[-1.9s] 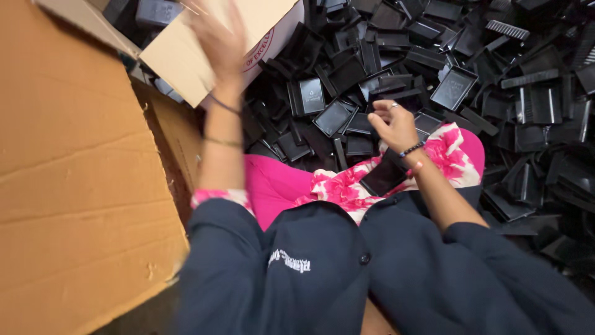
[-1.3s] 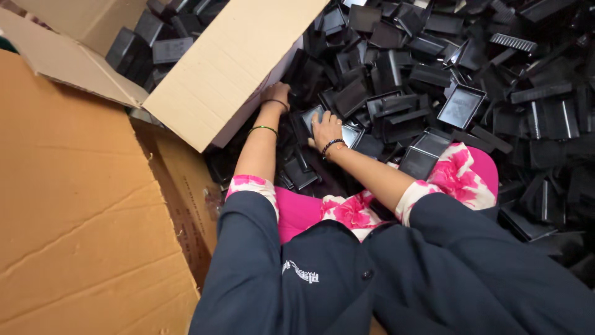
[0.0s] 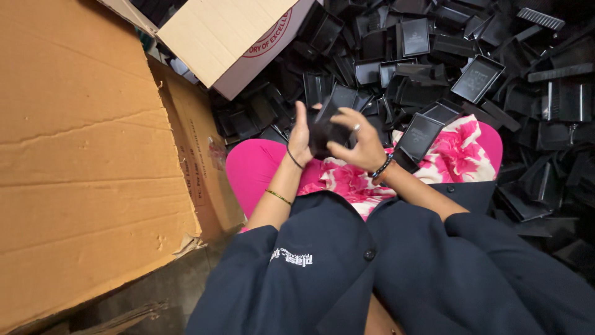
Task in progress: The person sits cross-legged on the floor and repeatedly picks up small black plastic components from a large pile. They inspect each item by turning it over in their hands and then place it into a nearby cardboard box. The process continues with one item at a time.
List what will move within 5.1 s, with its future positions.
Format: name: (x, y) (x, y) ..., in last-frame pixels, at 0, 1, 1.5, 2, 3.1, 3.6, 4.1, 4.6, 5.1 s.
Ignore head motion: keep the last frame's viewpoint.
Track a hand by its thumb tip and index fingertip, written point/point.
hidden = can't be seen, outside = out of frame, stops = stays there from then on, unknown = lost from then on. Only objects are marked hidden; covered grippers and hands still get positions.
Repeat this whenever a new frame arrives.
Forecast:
black plastic case half: (329, 133) (294, 89) hidden hidden hidden hidden hidden hidden hidden
black plastic tray: hidden hidden hidden (259, 105) (316, 123) (311, 122) (318, 125) (319, 103) hidden
black ribbed plastic case half: hidden hidden hidden hidden (324, 110) (330, 115) (325, 125) (321, 99) hidden
left hand: (301, 103)/(325, 106) (311, 85)/(296, 55) (258, 57)/(256, 65) (279, 88)/(240, 99) (301, 98)/(315, 95) (280, 101)/(315, 95) (292, 100)/(320, 98) (275, 90)/(289, 95) (284, 104)/(269, 76)
right hand: (332, 146)/(334, 120) (354, 120)/(365, 92) (368, 122)/(375, 106) (332, 130)/(334, 121) (335, 122)/(336, 107) (330, 135)/(337, 106) (322, 148)/(326, 115) (329, 123)/(332, 104) outside

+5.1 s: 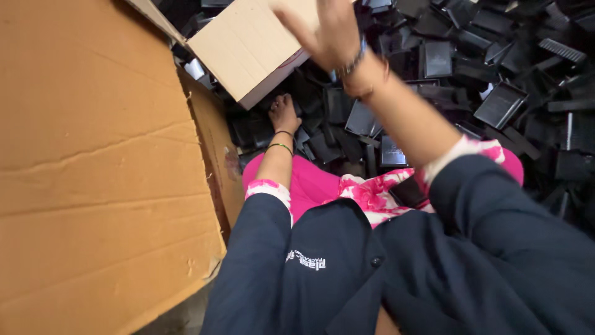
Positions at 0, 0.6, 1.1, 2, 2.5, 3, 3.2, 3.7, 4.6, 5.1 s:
black plastic tray: (279, 99) (280, 95) (329, 122) (337, 126) (349, 85) hidden hidden hidden hidden hidden
black ribbed plastic case half: hidden (344, 92) (348, 118) (341, 124) (353, 81) hidden hidden hidden hidden hidden
black plastic case half: hidden hidden hidden hidden (363, 119) (363, 119) (359, 118) (393, 102) (501, 170) (518, 152)
black ribbed plastic case half: hidden hidden hidden hidden hidden hidden hidden hidden (449, 89) (442, 100)
left hand: (301, 115)/(289, 87) (298, 88)/(279, 83) (308, 102)/(333, 93) (341, 113)/(333, 98) (366, 80)/(365, 44) (334, 56)/(332, 45) (313, 132)/(308, 122) (334, 133)/(330, 127) (463, 101)/(469, 97) (451, 108)/(451, 90)
right hand: (288, 14)/(300, 4) (333, 97)/(347, 75) (341, 134)/(352, 109) (342, 144)/(351, 113) (372, 125)/(382, 97) (380, 129)/(386, 124) (339, 110)/(355, 91) (394, 109)/(400, 89) (476, 179)/(505, 168) (490, 165)/(517, 151)

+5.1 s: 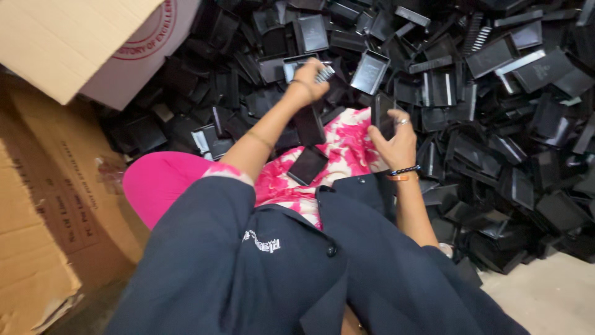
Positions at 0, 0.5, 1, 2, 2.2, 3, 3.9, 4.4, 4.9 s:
black plastic case half: (382, 114) (243, 123) (233, 120) hidden hidden hidden hidden hidden hidden
black ribbed plastic case half: (323, 73) (233, 111) (230, 116) hidden hidden hidden hidden hidden hidden
black ribbed plastic case half: hidden hidden hidden hidden hidden (398, 90) (246, 111) (255, 120) hidden
black plastic tray: hidden hidden hidden hidden (302, 105) (309, 103) (239, 119) (252, 127) hidden
left hand: (331, 81)/(329, 63) (209, 101)/(231, 88) (201, 108)/(226, 89) outside outside (311, 115)/(323, 89) (226, 98)/(237, 85) (235, 106)/(235, 101) unknown
right hand: (370, 129)/(389, 112) (242, 138)/(246, 110) (234, 143)/(234, 111) (274, 127)/(280, 106) (317, 107)/(325, 97) (382, 102)/(384, 89) (247, 125)/(250, 102) (265, 136)/(271, 123) (307, 103)/(311, 92)

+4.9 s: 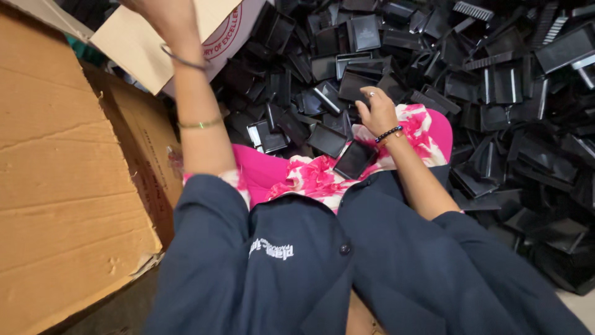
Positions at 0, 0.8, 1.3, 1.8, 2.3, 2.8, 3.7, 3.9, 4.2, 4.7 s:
black plastic tray: (356, 87) (362, 88) (289, 81) (284, 95) (274, 91) (278, 110) (170, 8) hidden hidden hidden
black ribbed plastic case half: hidden (397, 82) (386, 77) (301, 73) (300, 104) (292, 96) (172, 8) hidden hidden hidden
right hand: (358, 101)/(362, 89) (376, 95)/(386, 70) (368, 78)/(375, 79) (330, 75)/(330, 67) (301, 125)/(310, 101) (300, 112)/(302, 88) (334, 108)/(337, 92) (365, 72)/(367, 63) (364, 56)/(352, 34) (351, 70)/(356, 51)

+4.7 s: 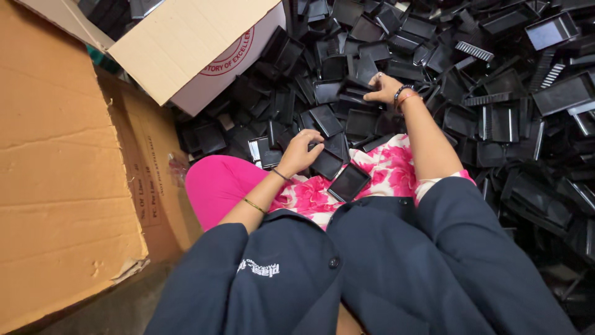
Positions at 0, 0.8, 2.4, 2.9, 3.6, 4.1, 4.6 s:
black plastic case half: (366, 71) (289, 116) hidden hidden hidden hidden hidden
black plastic tray: hidden (344, 107) (344, 107) (353, 105) (282, 151) (307, 155) (289, 144)
black plastic case half: hidden hidden hidden (399, 92) (388, 90) (315, 119) (299, 132)
left hand: (322, 146)/(322, 139) (276, 111)/(305, 107) (186, 1)/outside (363, 121)/(360, 86) (270, 124)/(279, 129) (302, 122)/(314, 123) (262, 113)/(292, 110)
right hand: (353, 97)/(359, 79) (295, 140)/(305, 127) (355, 128)/(359, 116) (388, 85)/(394, 75) (368, 89)/(382, 83) (330, 129)/(331, 122) (298, 151)/(304, 126)

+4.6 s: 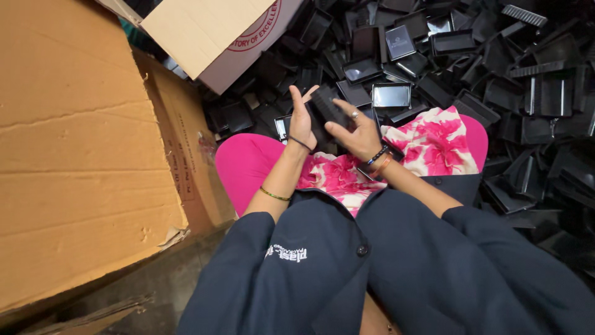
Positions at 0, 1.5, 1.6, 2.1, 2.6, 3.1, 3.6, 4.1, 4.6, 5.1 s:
black plastic tray: hidden hidden hidden (341, 110) (320, 117) (314, 132) (316, 137) (326, 127) (321, 122) (329, 125)
black ribbed plastic case half: hidden hidden hidden hidden hidden (456, 78) (440, 82) (346, 108) (347, 113) (348, 116)
left hand: (291, 89)/(321, 86) outside (277, 25)/(248, 4) (350, 111)/(344, 98) (302, 88)/(320, 84) (306, 105)/(313, 106) (307, 107)/(316, 111) (331, 101)/(338, 91) (324, 112)/(331, 94) (339, 122)/(338, 102)
right hand: (329, 127)/(335, 101) (394, 102)/(400, 92) (416, 90)/(421, 83) (407, 75)/(412, 71) (442, 106)/(453, 96) (447, 83)/(452, 79) (424, 96)/(443, 63) (338, 125)/(345, 93) (345, 132)/(348, 102) (343, 135)/(347, 109)

